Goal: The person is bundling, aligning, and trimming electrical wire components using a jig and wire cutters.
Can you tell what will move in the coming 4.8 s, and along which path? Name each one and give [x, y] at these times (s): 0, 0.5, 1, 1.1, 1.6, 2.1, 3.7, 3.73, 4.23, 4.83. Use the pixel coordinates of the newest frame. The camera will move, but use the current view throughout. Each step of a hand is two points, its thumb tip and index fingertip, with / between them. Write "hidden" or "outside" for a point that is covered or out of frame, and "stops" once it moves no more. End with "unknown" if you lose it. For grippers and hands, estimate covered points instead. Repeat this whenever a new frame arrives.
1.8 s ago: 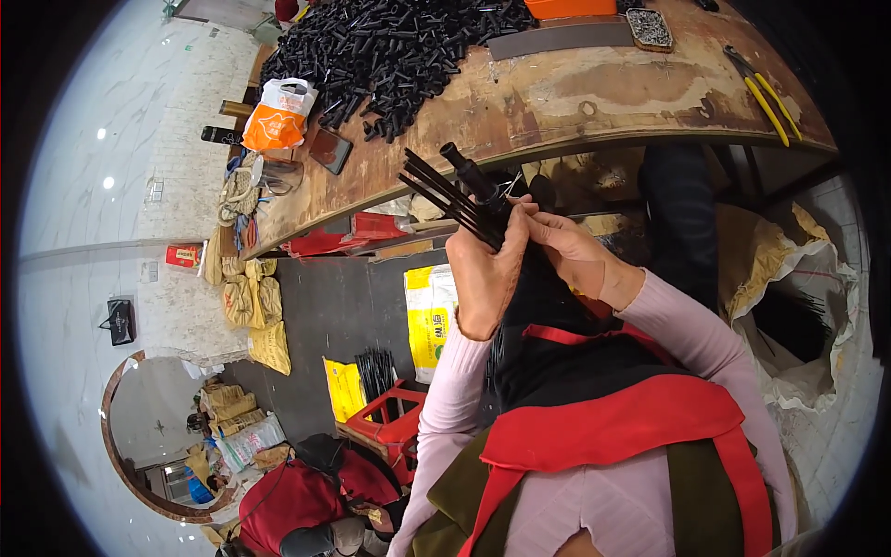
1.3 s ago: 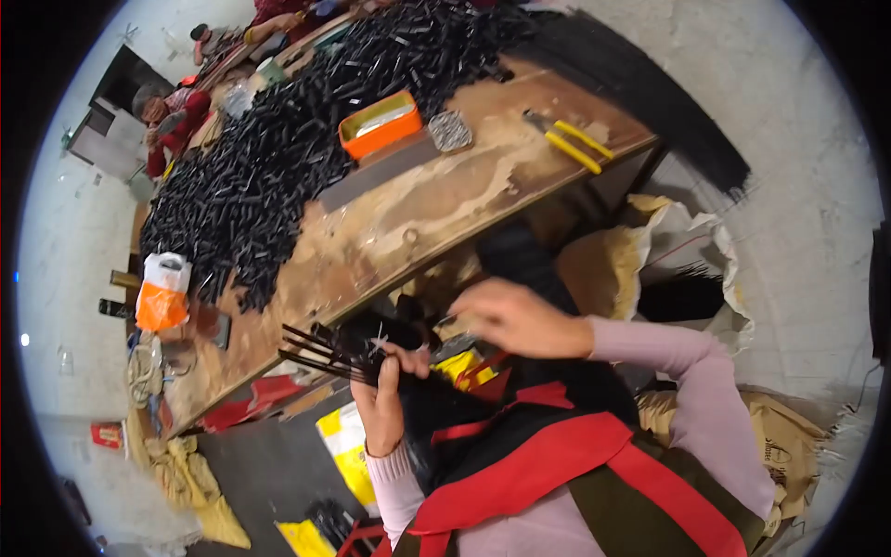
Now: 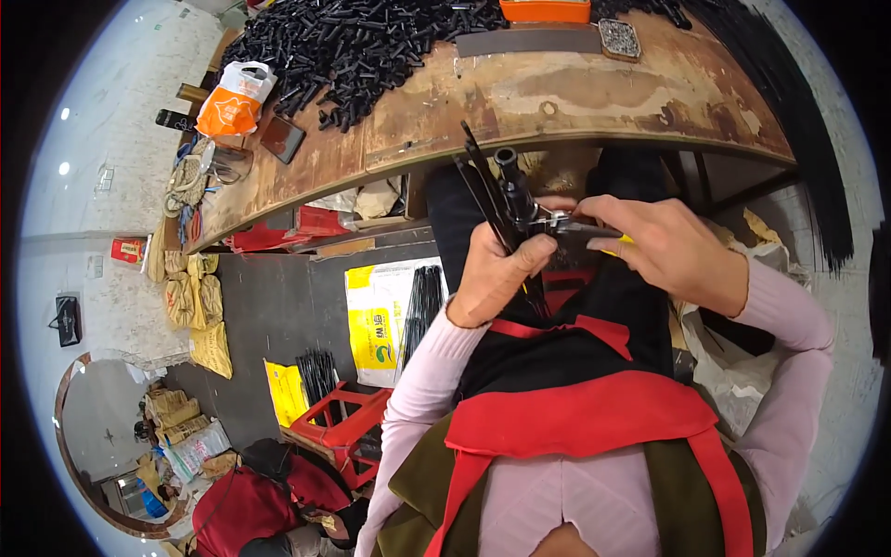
bundle of thin black rods: [510, 227] [497, 230] [499, 221] [499, 222] [491, 214] [499, 221] [488, 219] [489, 219] [490, 219] [497, 203]
yellow-handled wire cutters: [601, 237] [607, 251] [609, 242] [599, 246] [589, 223] [599, 237] [592, 205] [594, 205] [587, 200] [591, 196]
left hand: [558, 241]/[565, 209] [541, 241]/[556, 204] [539, 223]/[556, 192] [538, 224]/[555, 195] [533, 222]/[551, 200] [529, 226]/[539, 225] [523, 216]/[521, 219] [524, 218]/[521, 219] [525, 218]/[523, 214] [536, 202]/[526, 211]
right hand: [605, 258]/[589, 218] [618, 270]/[613, 234] [617, 280]/[612, 246] [610, 283]/[614, 251] [608, 255]/[603, 221] [598, 250]/[613, 269] [620, 210]/[573, 159] [623, 211]/[574, 159] [619, 206]/[578, 152] [617, 220]/[600, 174]

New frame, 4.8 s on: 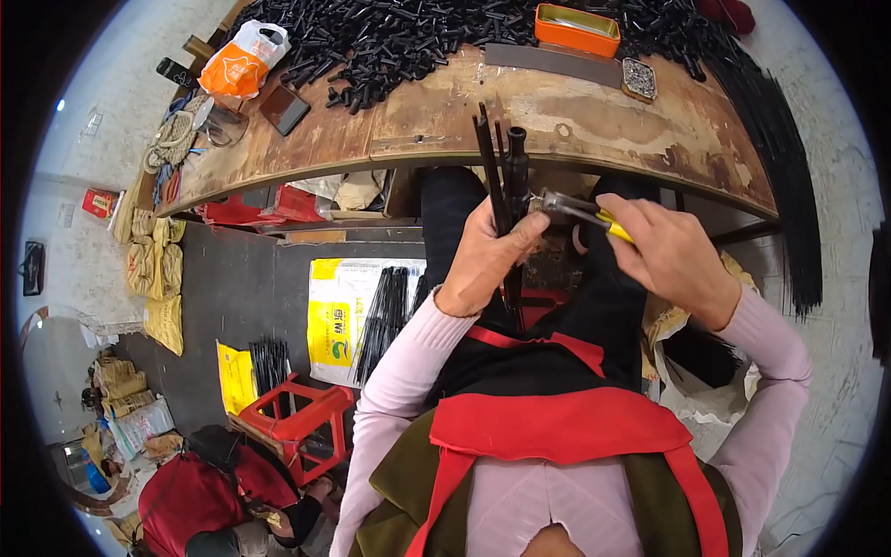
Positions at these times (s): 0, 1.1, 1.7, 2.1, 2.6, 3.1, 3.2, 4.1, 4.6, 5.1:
bundle of thin black rods: [507, 212] [513, 224] [511, 223] [505, 228] [513, 223] [501, 192] [499, 188] [512, 221] [503, 250] [504, 240]
yellow-handled wire cutters: [601, 219] [610, 260] [606, 258] [592, 255] [607, 254] [636, 78] [632, 76] [613, 150] [595, 202] [594, 187]
left hand: [546, 216]/[533, 223] [553, 223]/[565, 203] [550, 223]/[565, 201] [541, 225]/[541, 209] [544, 235]/[543, 216] [526, 189]/[538, 172] [527, 184]/[538, 171] [510, 201]/[546, 178] [500, 229]/[548, 199] [501, 220]/[546, 189]
right hand: [618, 244]/[612, 200] [624, 292]/[605, 279] [622, 292]/[608, 256] [593, 268]/[589, 267] [592, 271]/[601, 287] [654, 92]/[654, 87] [650, 89]/[652, 85] [580, 183]/[571, 183] [551, 233]/[545, 228] [544, 224]/[547, 211]

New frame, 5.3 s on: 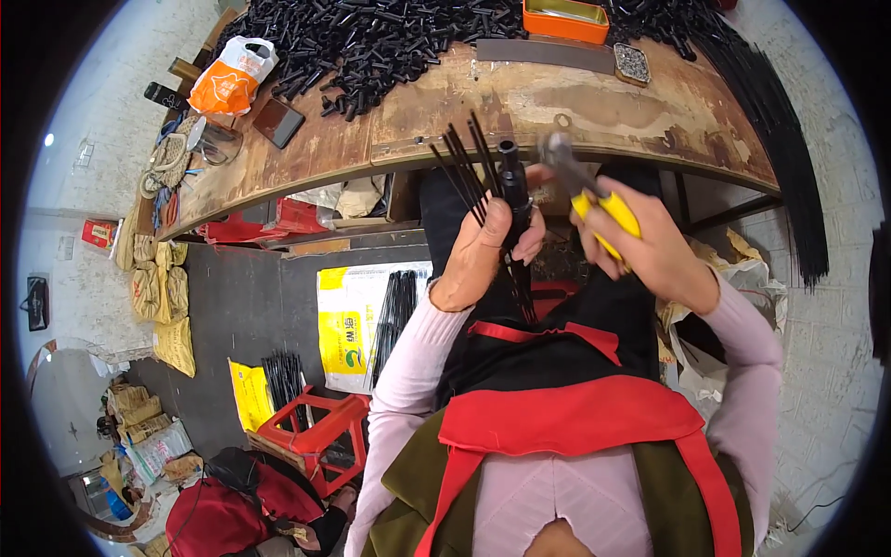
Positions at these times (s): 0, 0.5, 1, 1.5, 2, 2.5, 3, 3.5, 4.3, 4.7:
bundle of thin black rods: [508, 230] [520, 239] [531, 238] [433, 187] [605, 225] [563, 254] [582, 252] [588, 259] [594, 234] [597, 220]
yellow-handled wire cutters: [590, 202] [621, 254] [640, 242] [632, 128] [640, 121] stops
left hand: [495, 202]/[547, 175] [506, 213]/[551, 211] [525, 213]/[567, 214] [385, 151]/[442, 168] [418, 195]/[459, 180] [548, 236]/[565, 237] [573, 243]/[571, 228] [584, 248]/[579, 243] [587, 222]/[580, 215] [602, 211]/[596, 207]
right hand: [589, 228]/[583, 228] [614, 266]/[618, 285] [638, 260]/[644, 275] [628, 155]/[636, 126] [708, 266]/[723, 227] [583, 273]/[598, 252] [587, 257]/[592, 234] [589, 262]/[608, 238] [618, 198]/[619, 186] [638, 40]/[644, 37]

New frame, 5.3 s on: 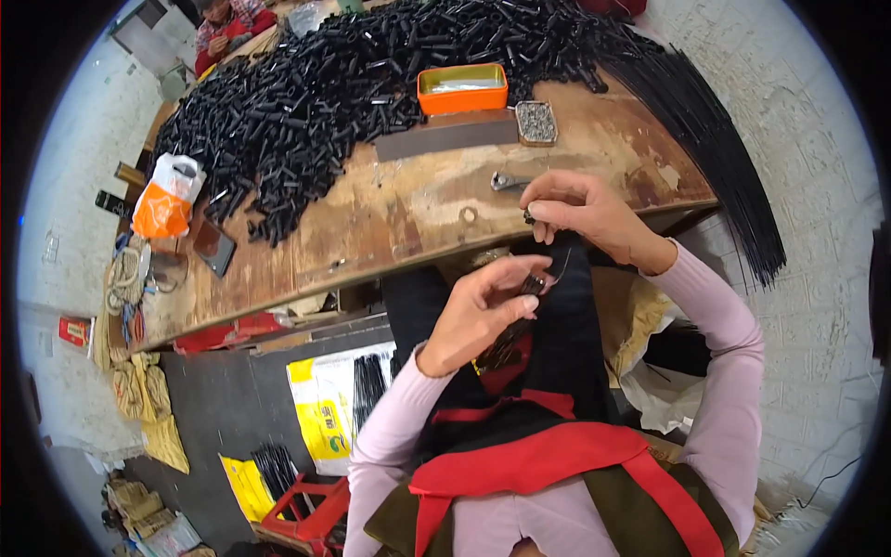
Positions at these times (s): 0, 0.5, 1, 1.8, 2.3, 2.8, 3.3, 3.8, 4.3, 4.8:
bundle of thin black rods: [512, 323] [511, 351] [515, 353] [527, 354] [532, 360] [529, 359] [499, 335] [468, 337] [463, 345] [404, 317]
small black plastic cap: [532, 214] [545, 269] [549, 282] [555, 293] [572, 296] [567, 297] [473, 279] [439, 267] [426, 264] [373, 270]
left hand: [535, 301]/[543, 265] [536, 317]/[544, 279] [539, 318]/[543, 293] [545, 327]/[544, 301] [541, 321]/[548, 301] [546, 319]/[549, 303] [501, 304]/[459, 259] [459, 293]/[437, 247] [446, 278]/[433, 235] [397, 270]/[384, 232]
right hand: [538, 207]/[523, 206] [560, 270]/[546, 254] [561, 276]/[554, 266] [561, 312]/[566, 296] [573, 323]/[584, 294] [575, 328]/[583, 302] [507, 320]/[500, 301] [466, 330]/[467, 324] [449, 319]/[454, 312] [521, 255]/[530, 241]

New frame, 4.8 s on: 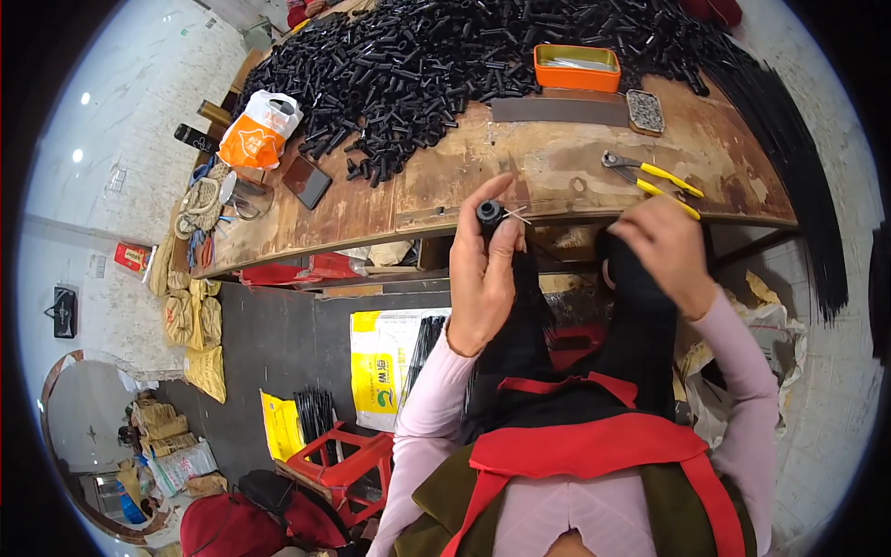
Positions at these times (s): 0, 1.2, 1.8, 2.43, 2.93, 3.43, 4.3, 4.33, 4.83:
bundle of thin black rods: [512, 265] [566, 358] [562, 360] [552, 326] [562, 319] [560, 319] [565, 333] [565, 332] [537, 262]
yellow-handled wire cutters: [651, 180] [654, 342] [654, 374] [647, 307] [635, 294] [640, 310] [639, 352] [639, 352] [639, 111]
small black plastic cap: [490, 213] [562, 327] [560, 338] [551, 282] [552, 274] [553, 275] [563, 297] [562, 299] [529, 222]
left hand: [516, 217]/[505, 180] [594, 344]/[601, 289] [596, 371]/[608, 313] [592, 307]/[598, 261] [588, 299]/[592, 253] [582, 295]/[579, 273] [584, 329]/[603, 283] [582, 328]/[602, 282] [526, 225]/[553, 207]
right hand: [623, 233]/[633, 220] [654, 325]/[636, 289] [655, 396]/[642, 356] [656, 320]/[662, 287] [639, 319]/[633, 279] [636, 333]/[638, 314] [633, 350]/[632, 384] [631, 352]/[632, 383] [658, 125]/[650, 113]

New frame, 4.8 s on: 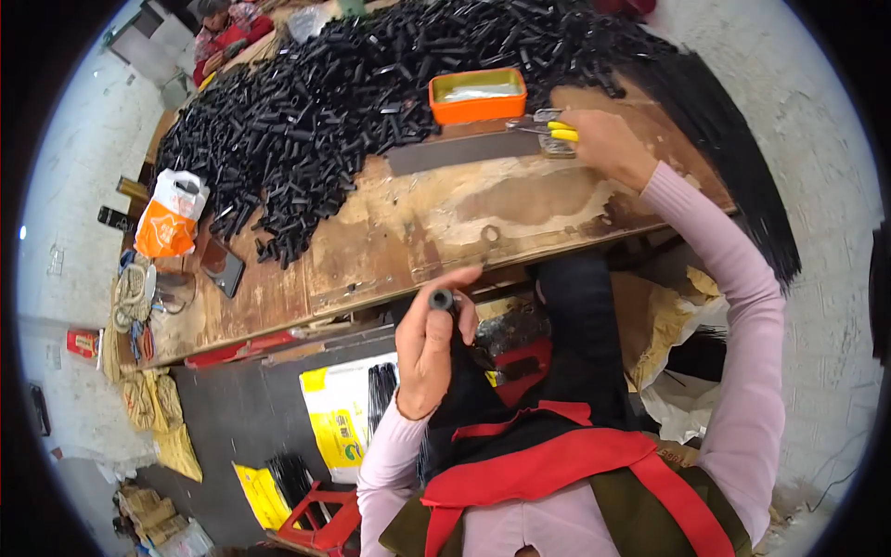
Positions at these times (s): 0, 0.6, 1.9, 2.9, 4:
bundle of thin black rods: [457, 341] [424, 348] [506, 392] [497, 408] [500, 417]
yellow-handled wire cutters: [554, 130] [586, 110] [573, 290] [586, 324] [590, 374]
small black plastic cap: [441, 299] [398, 304] [500, 337] [496, 351] [501, 360]
left hand: [437, 309]/[467, 272] [395, 317]/[429, 273] [511, 355]/[517, 291] [499, 370]/[518, 299] [495, 375]/[536, 358]
right hand: [577, 140]/[567, 128] [567, 137]/[566, 135] [537, 317]/[520, 319] [526, 351]/[527, 337] [586, 394]/[563, 357]

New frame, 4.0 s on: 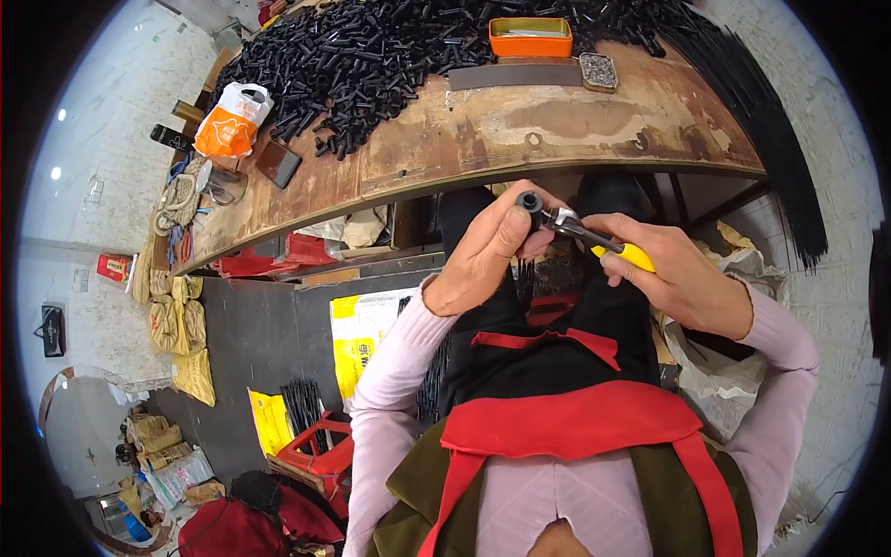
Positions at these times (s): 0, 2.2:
bundle of thin black rods: [525, 265] [275, 344]
yellow-handled wire cutters: [613, 246] [603, 106]
left hand: [523, 204]/[562, 218] [163, 231]/[191, 262]
right hand: [609, 263]/[588, 229] [606, 122]/[603, 97]

